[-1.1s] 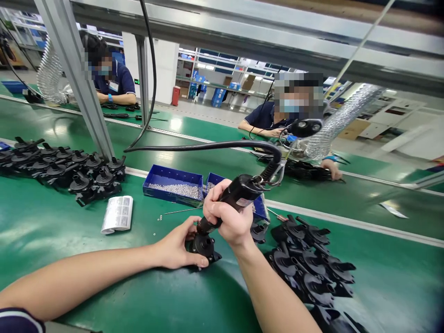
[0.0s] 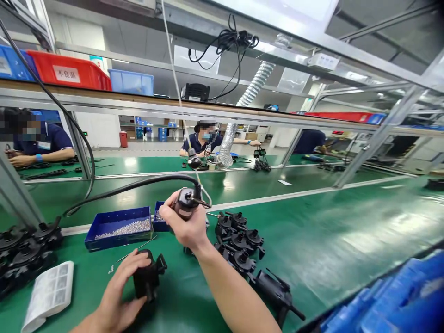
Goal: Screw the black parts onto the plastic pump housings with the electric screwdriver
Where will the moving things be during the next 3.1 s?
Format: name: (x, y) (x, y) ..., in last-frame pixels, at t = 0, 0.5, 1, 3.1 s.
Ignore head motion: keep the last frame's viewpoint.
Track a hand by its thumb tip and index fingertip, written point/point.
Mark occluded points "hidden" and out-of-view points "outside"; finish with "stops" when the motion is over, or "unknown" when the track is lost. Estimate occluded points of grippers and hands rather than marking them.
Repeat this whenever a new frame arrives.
black electric screwdriver: (185, 205) (186, 221) (178, 224) (193, 222)
black plastic pump housing: (148, 275) (194, 258) (230, 245) hidden
left hand: (150, 287)/(144, 258) (205, 278)/(204, 250) (238, 251)/(218, 216) outside
right hand: (158, 207)/(168, 215) (160, 234)/(186, 238) (159, 234)/(190, 229) (171, 233)/(178, 219)

